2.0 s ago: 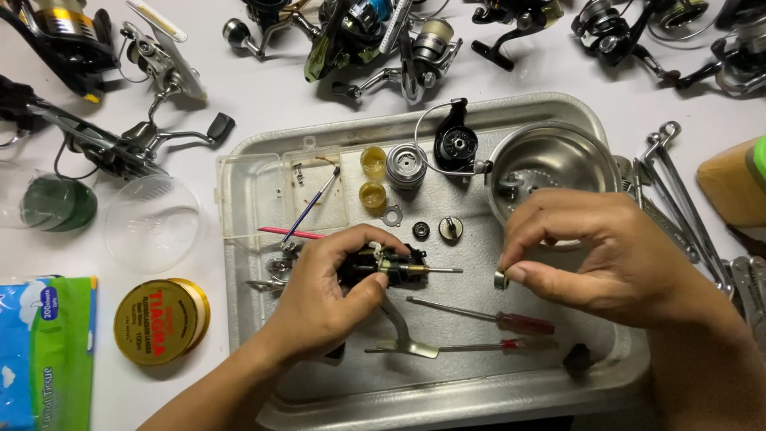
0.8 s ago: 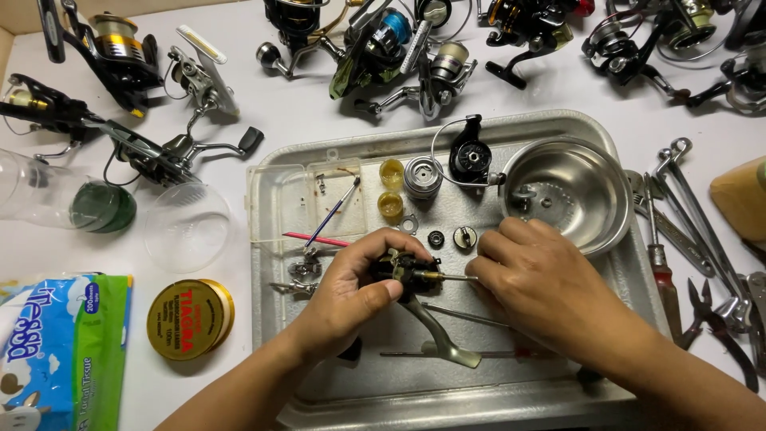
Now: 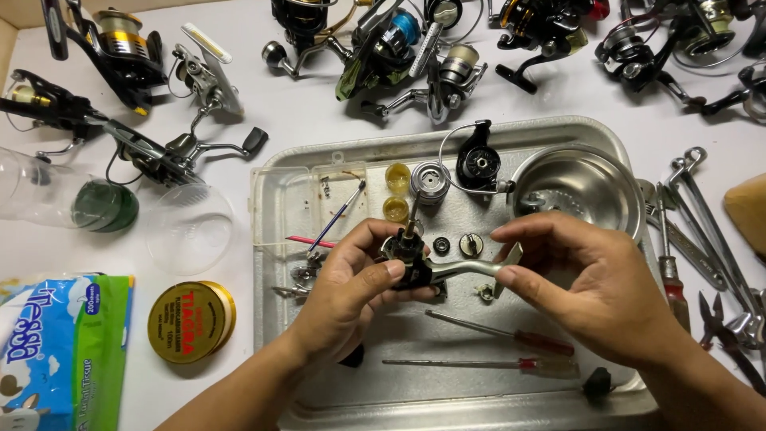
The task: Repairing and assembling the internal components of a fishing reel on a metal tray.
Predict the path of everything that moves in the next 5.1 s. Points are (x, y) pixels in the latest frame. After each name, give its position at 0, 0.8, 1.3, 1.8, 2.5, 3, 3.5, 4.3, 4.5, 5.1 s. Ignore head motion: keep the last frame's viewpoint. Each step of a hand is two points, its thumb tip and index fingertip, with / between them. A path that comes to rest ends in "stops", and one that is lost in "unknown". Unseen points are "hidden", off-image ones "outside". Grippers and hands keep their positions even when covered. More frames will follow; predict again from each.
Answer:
black fishing reel body with silver foot: (410, 268) (431, 278) (432, 283) (432, 286) (427, 293) (451, 338) (449, 339) (446, 340) (448, 340) (435, 345)
brass pinion gear with steel sleeve: (409, 230) (424, 228) (425, 229) (424, 232) (432, 249) (479, 327) (483, 334) (488, 335) (488, 328) (479, 319)
left hand: (400, 266)/(403, 237) (398, 266)/(414, 251) (400, 266)/(415, 251) (406, 268)/(417, 261) (414, 283)/(427, 265) (453, 349)/(465, 323) (454, 354)/(466, 326) (455, 356)/(466, 330) (452, 349)/(462, 331) (439, 315)/(460, 323)
right hand: (500, 279)/(494, 241) (522, 243)/(510, 212) (522, 244)/(511, 214) (525, 249)/(515, 221) (540, 279)/(523, 248) (509, 316)/(513, 309) (489, 336)/(498, 318) (495, 325)/(506, 325) (497, 322)/(506, 318) (489, 316)/(499, 308)

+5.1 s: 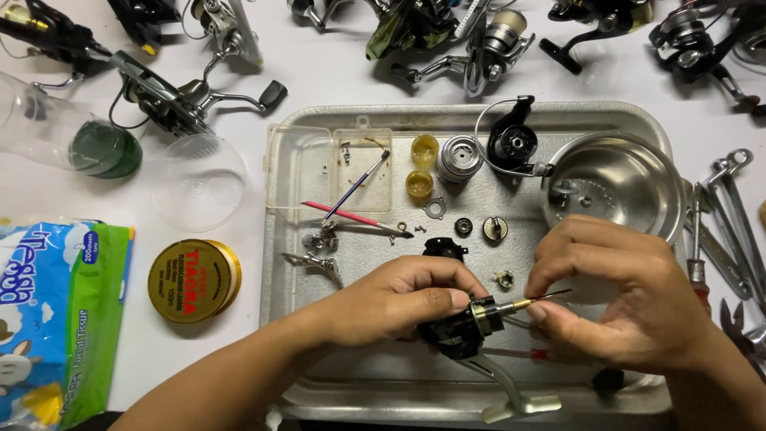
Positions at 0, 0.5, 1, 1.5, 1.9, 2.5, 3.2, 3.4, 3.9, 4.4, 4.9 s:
black fishing reel body with silver foot: (458, 329) (462, 323) (453, 320) (448, 315) (429, 273) (370, 289) (364, 307) (358, 310) (360, 313) (373, 315) (424, 296)
brass pinion gear with steel sleeve: (512, 306) (513, 304) (522, 306) (568, 292) (626, 252) (595, 272) (543, 333) (482, 378) (516, 379) (522, 319) (499, 274)
left hand: (468, 299)/(485, 308) (451, 316)/(488, 302) (439, 316)/(482, 308) (433, 308)/(478, 300) (409, 276)/(453, 251) (354, 291)/(378, 272) (346, 310)/(368, 292) (338, 315)/(362, 290) (351, 314)/(362, 285) (376, 306)/(393, 272) (487, 300)/(484, 250)
right hand: (525, 305)/(535, 297) (526, 303)/(533, 297) (540, 306)/(550, 297) (587, 287)/(598, 282) (658, 250)/(662, 243) (627, 271)/(627, 264) (567, 333)/(565, 329) (494, 366)/(502, 371) (532, 367)/(537, 378) (545, 314)/(550, 322) (521, 271)/(522, 277)

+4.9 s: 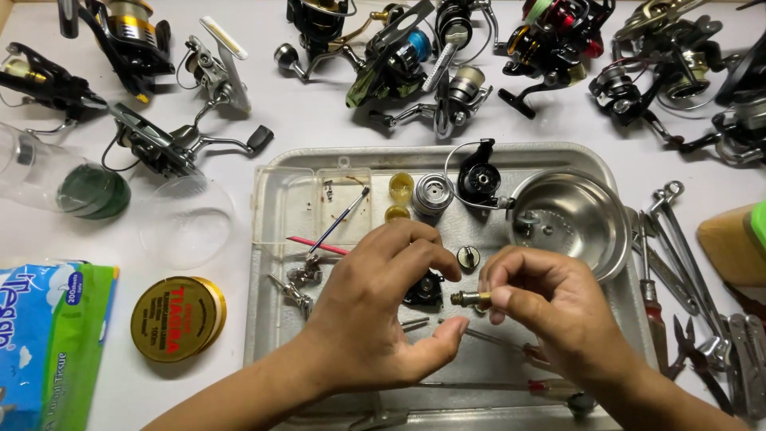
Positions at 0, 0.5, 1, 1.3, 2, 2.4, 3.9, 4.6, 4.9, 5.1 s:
brass pinion gear with steel sleeve: (472, 298) (468, 306) (461, 305) (460, 302) (462, 299) (470, 301) (461, 318) stops
left hand: (459, 321)/(454, 276) (456, 314)/(451, 280) (453, 310)/(446, 287) (449, 308)/(445, 283) (453, 306)/(449, 286) (458, 309)/(457, 292) (458, 319)/(457, 299) (457, 322)/(458, 299) (456, 320)/(459, 300) (455, 319)/(452, 301)
right hand: (491, 294)/(492, 300) (490, 300)/(490, 309) (480, 299)/(481, 306) (482, 300)/(481, 300) (486, 296)/(490, 305) (489, 310)/(492, 296) (477, 315)/(468, 320) (476, 315)/(468, 320) (476, 308)/(468, 327) (474, 318)/(463, 314)

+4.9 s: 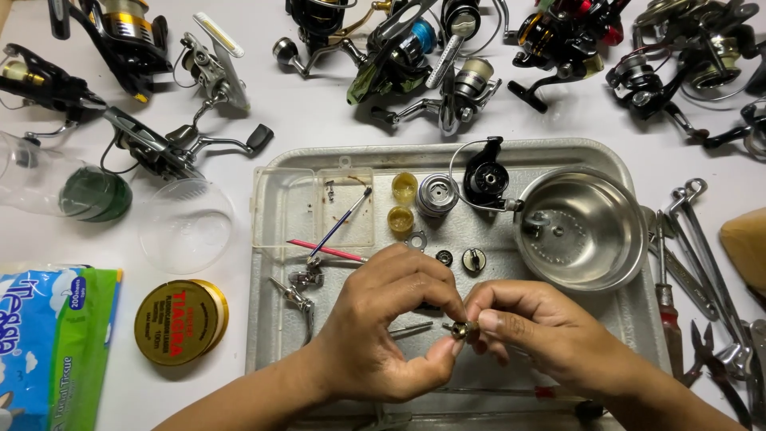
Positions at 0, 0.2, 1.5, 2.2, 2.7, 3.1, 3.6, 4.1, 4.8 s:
brass pinion gear with steel sleeve: (463, 329) (461, 328) (462, 329) (461, 321) (469, 304) (470, 309) stops
left hand: (455, 335)/(459, 315) (454, 333)/(451, 316) (454, 338)/(452, 318) (451, 332)/(452, 314) (458, 323)/(450, 291) (455, 321)/(449, 298) (451, 323)/(448, 301) stops
right hand: (479, 317)/(470, 335) (476, 327)/(465, 321) (475, 330)/(466, 321) (478, 324)/(468, 317) (492, 307)/(485, 306) (489, 312)/(485, 310) stops

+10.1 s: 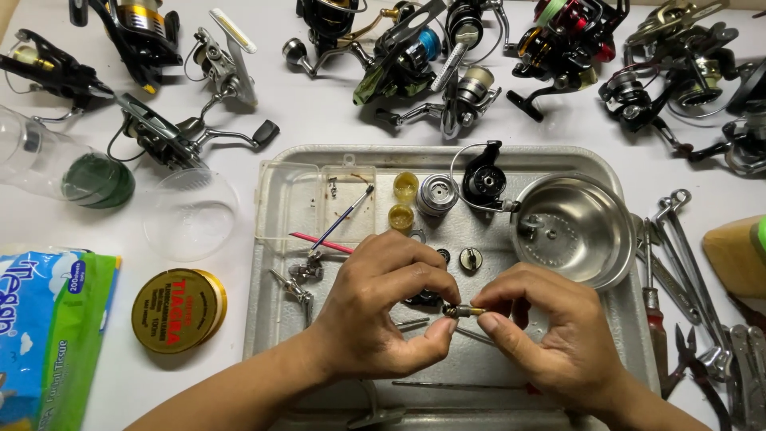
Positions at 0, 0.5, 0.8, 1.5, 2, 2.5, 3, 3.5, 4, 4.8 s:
brass pinion gear with steel sleeve: (464, 310) (461, 325) (461, 326) (462, 324) (471, 299) (472, 310) (472, 317) (472, 321) stops
left hand: (451, 317)/(451, 300) (460, 329)/(459, 311) (457, 330)/(459, 313) (457, 328)/(459, 311) (455, 313)/(454, 283) (459, 313)/(457, 297) (460, 322)/(463, 303) (463, 325)/(463, 311) (460, 326)/(477, 314) (470, 334)/(469, 312)
right hand: (481, 316)/(477, 306) (479, 317)/(473, 333) (477, 320)/(470, 331) (480, 319)/(469, 323) (491, 306)/(494, 301) (489, 319)/(494, 308) (491, 325)/(492, 310) stops

